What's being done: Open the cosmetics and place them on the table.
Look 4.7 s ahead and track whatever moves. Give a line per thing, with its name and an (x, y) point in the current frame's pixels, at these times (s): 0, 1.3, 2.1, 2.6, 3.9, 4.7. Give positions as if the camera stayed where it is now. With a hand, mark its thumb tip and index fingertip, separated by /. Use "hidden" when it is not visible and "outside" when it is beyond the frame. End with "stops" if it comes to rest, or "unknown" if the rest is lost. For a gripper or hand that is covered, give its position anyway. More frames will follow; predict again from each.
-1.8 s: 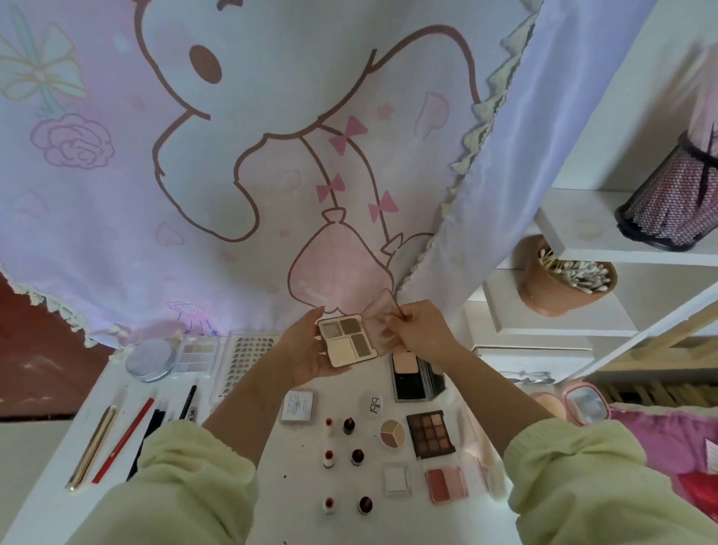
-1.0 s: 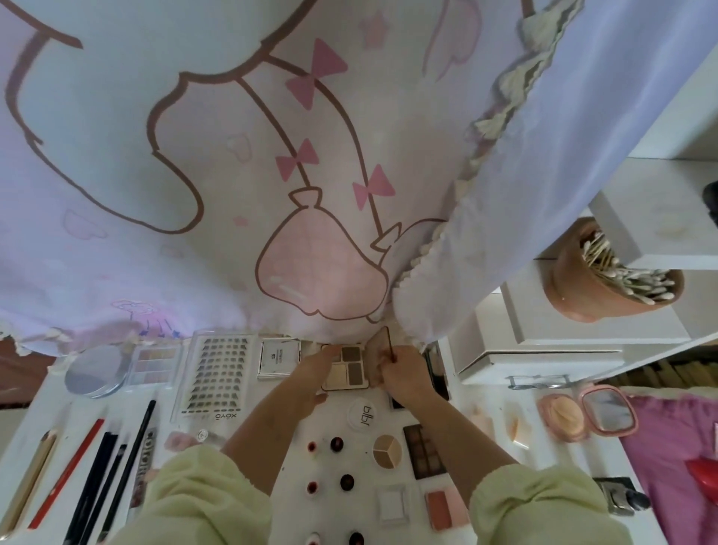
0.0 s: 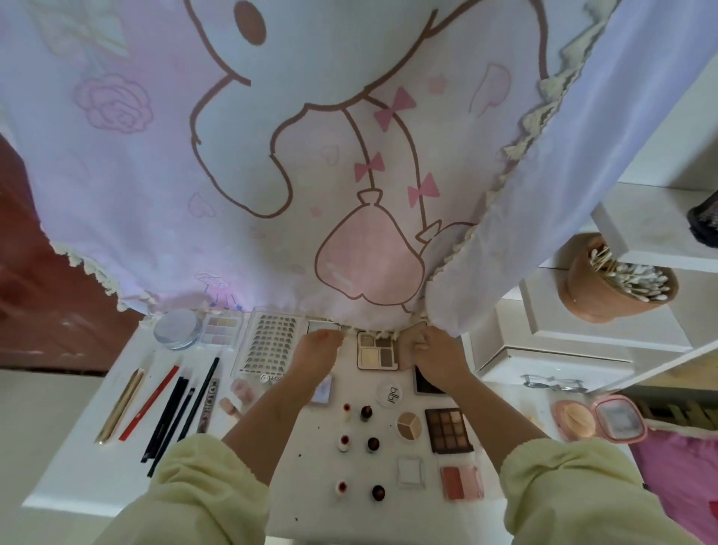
small clear red-toned eyeshadow quad: (322, 390) (310, 383) (321, 362) (340, 385) (316, 416) (308, 427)
left hand: (341, 333)/(346, 337) (301, 399)/(302, 385) (300, 361)/(310, 349) (315, 370)/(323, 364) (303, 390)/(310, 401) (312, 382)/(333, 380)
right hand: (419, 347)/(414, 350) (318, 407)/(330, 357) (327, 367)/(325, 365) (346, 380)/(342, 355) (316, 425)/(323, 375) (317, 417)/(307, 396)

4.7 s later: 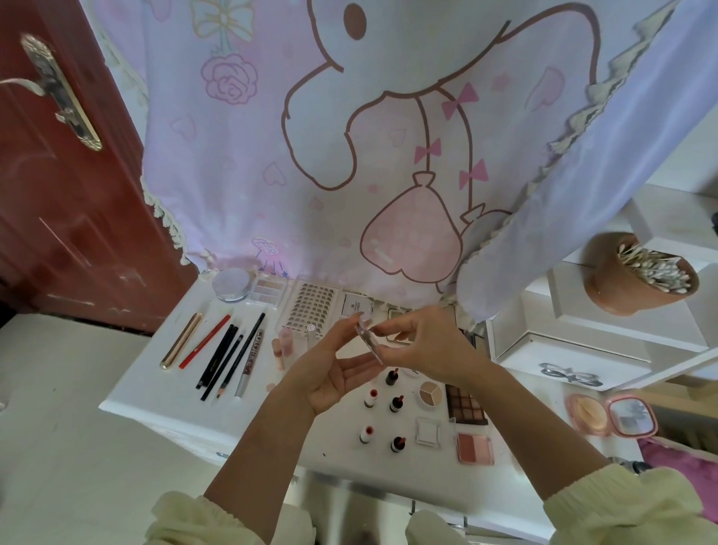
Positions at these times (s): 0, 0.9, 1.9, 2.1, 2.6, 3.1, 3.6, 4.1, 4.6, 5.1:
small clear red-toned eyeshadow quad: (369, 339) (387, 334) (365, 291) (354, 297) (357, 334) (365, 349) (370, 354) stops
left hand: (366, 319)/(378, 327) (382, 320)/(393, 327) (362, 272)/(367, 286) (353, 273)/(356, 286) (361, 312)/(355, 323) (366, 330)/(359, 332) (367, 333)/(358, 325) (366, 322)/(362, 327) (346, 300)/(350, 290) (353, 319)/(363, 290)
right hand: (369, 344)/(361, 329) (385, 344)/(375, 334) (393, 275)/(388, 281) (391, 280)/(386, 290) (394, 324)/(389, 328) (402, 339)/(395, 346) (398, 347)/(397, 354) (391, 334)/(403, 336) (369, 315)/(376, 308) (377, 317)/(377, 315)

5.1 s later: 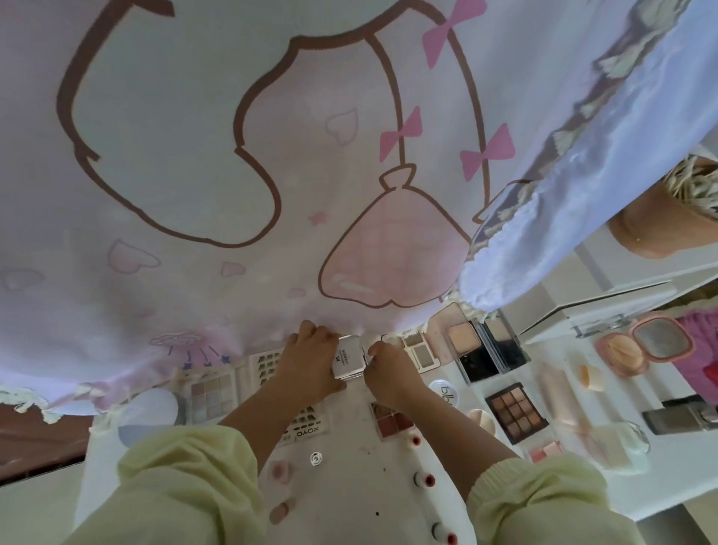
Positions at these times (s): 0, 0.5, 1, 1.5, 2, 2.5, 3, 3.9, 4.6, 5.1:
white and silver square compact: (349, 357) (347, 354) (356, 343) (379, 377) (365, 399) (363, 408) (381, 394) (409, 314) (437, 308) (437, 316)
left hand: (348, 379)/(340, 331) (354, 375)/(349, 335) (364, 375)/(351, 302) (349, 371)/(354, 362) (342, 371)/(380, 386) (342, 372)/(371, 372) (359, 357)/(380, 361) (399, 273)/(399, 285) (429, 274)/(427, 284) (429, 283)/(431, 294)
right hand: (378, 364)/(372, 355) (371, 349)/(370, 351) (370, 342)/(373, 346) (396, 386)/(398, 372) (381, 421)/(371, 397) (375, 433)/(354, 415) (382, 432)/(370, 407) (413, 354)/(425, 342) (439, 355)/(471, 344) (441, 361)/(465, 354)

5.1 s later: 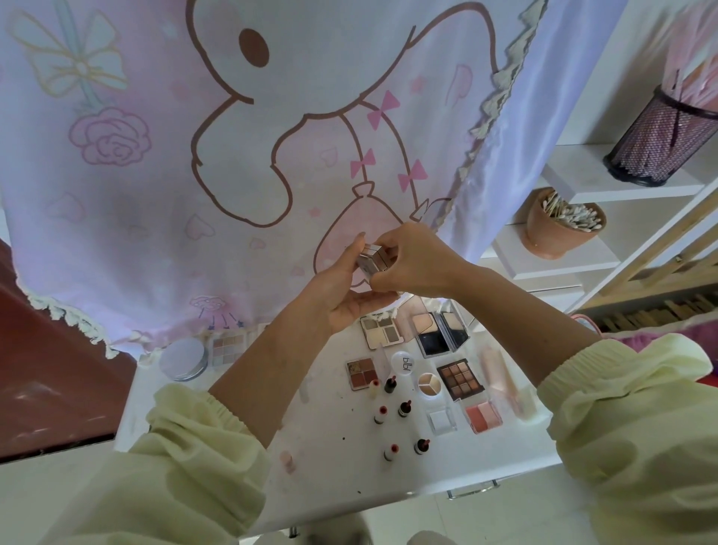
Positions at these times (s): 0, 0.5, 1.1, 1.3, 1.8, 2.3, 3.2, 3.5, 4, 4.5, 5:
white and silver square compact: (375, 260) (379, 256) (378, 275) (375, 281) (361, 292) (353, 289) (337, 335) (337, 336) (338, 335) (333, 338) (333, 338)
left hand: (370, 240)/(379, 257) (373, 235)/(384, 254) (368, 242)/(385, 265) (367, 250)/(383, 273) (358, 272)/(386, 301) (323, 267)/(350, 289) (328, 310)/(325, 324) (328, 313)/(324, 325) (326, 308)/(328, 315) (250, 368)/(259, 359) (277, 475)/(280, 450)
right hand: (372, 279)/(387, 278) (377, 271)/(391, 269) (376, 278)/(368, 266) (374, 278)/(367, 268) (376, 256)/(409, 272) (384, 248)/(413, 255) (359, 314)/(368, 321) (358, 320)/(368, 326) (357, 312)/(359, 306) (302, 359)/(297, 354) (276, 451)/(279, 445)

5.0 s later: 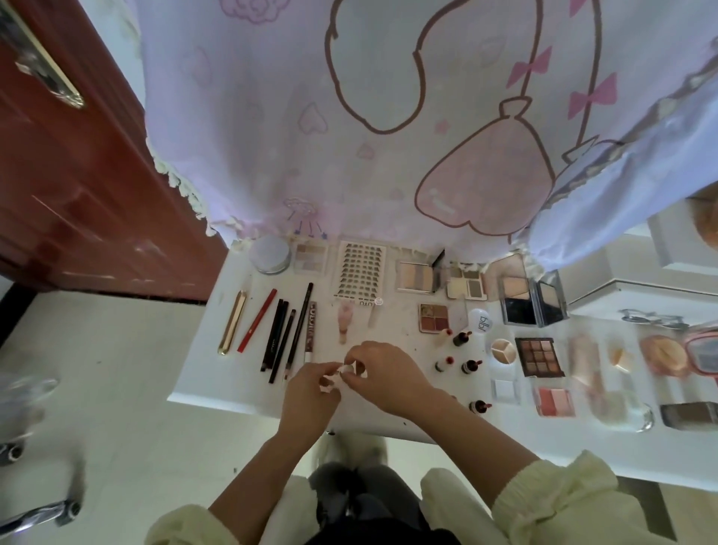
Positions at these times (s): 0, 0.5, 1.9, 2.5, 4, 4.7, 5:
slim pale pink lipstick: (342, 371) (355, 374) (383, 352) (395, 376) (400, 391) stops
translucent pink lipstick cap: hidden hidden (433, 323) (418, 389) (418, 395) stops
left hand: (335, 383)/(341, 363) (366, 373)/(361, 375) (389, 357)/(390, 368) (403, 376)/(400, 367) (380, 394)/(397, 371) (342, 338)/(342, 334) (354, 339)/(348, 341)
right hand: (342, 363)/(343, 358) (376, 350)/(375, 357) (442, 317)/(443, 320) (420, 377)/(419, 375) (427, 380)/(418, 362) (335, 315)/(340, 316) (349, 305)/(352, 329)

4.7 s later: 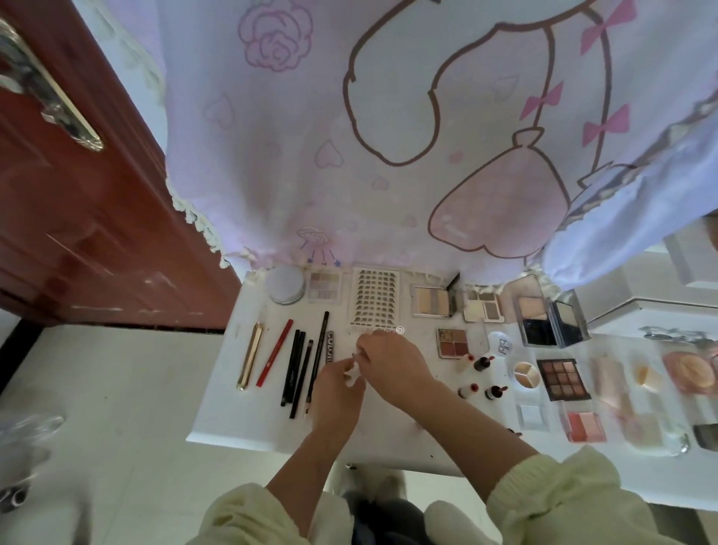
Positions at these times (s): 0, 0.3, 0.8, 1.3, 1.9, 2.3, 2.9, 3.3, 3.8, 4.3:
peach lip gloss tube: (356, 362) (361, 374) (388, 372) (396, 375) (390, 381) (377, 371) (386, 377) (378, 387) (363, 400) (365, 403)
lip gloss applicator cap: hidden hidden hidden hidden (441, 366) (457, 345) (420, 376) (405, 390) (398, 396) (394, 404)
left hand: (362, 368)/(362, 364) (377, 370)/(370, 372) (392, 368)/(399, 377) (403, 374)/(402, 382) (401, 382)/(397, 391) (388, 375)/(380, 372) (399, 379)/(394, 369) (389, 387)/(385, 375) (372, 399)/(368, 386) (373, 401)/(366, 388)
right hand: (357, 346)/(361, 346) (373, 336)/(377, 360) (401, 344)/(410, 359) (422, 354)/(422, 356) (443, 358)/(437, 351) (450, 361)/(451, 352) (413, 383)/(413, 380) (403, 393)/(399, 387) (393, 403)/(389, 392) (392, 407)/(383, 397)

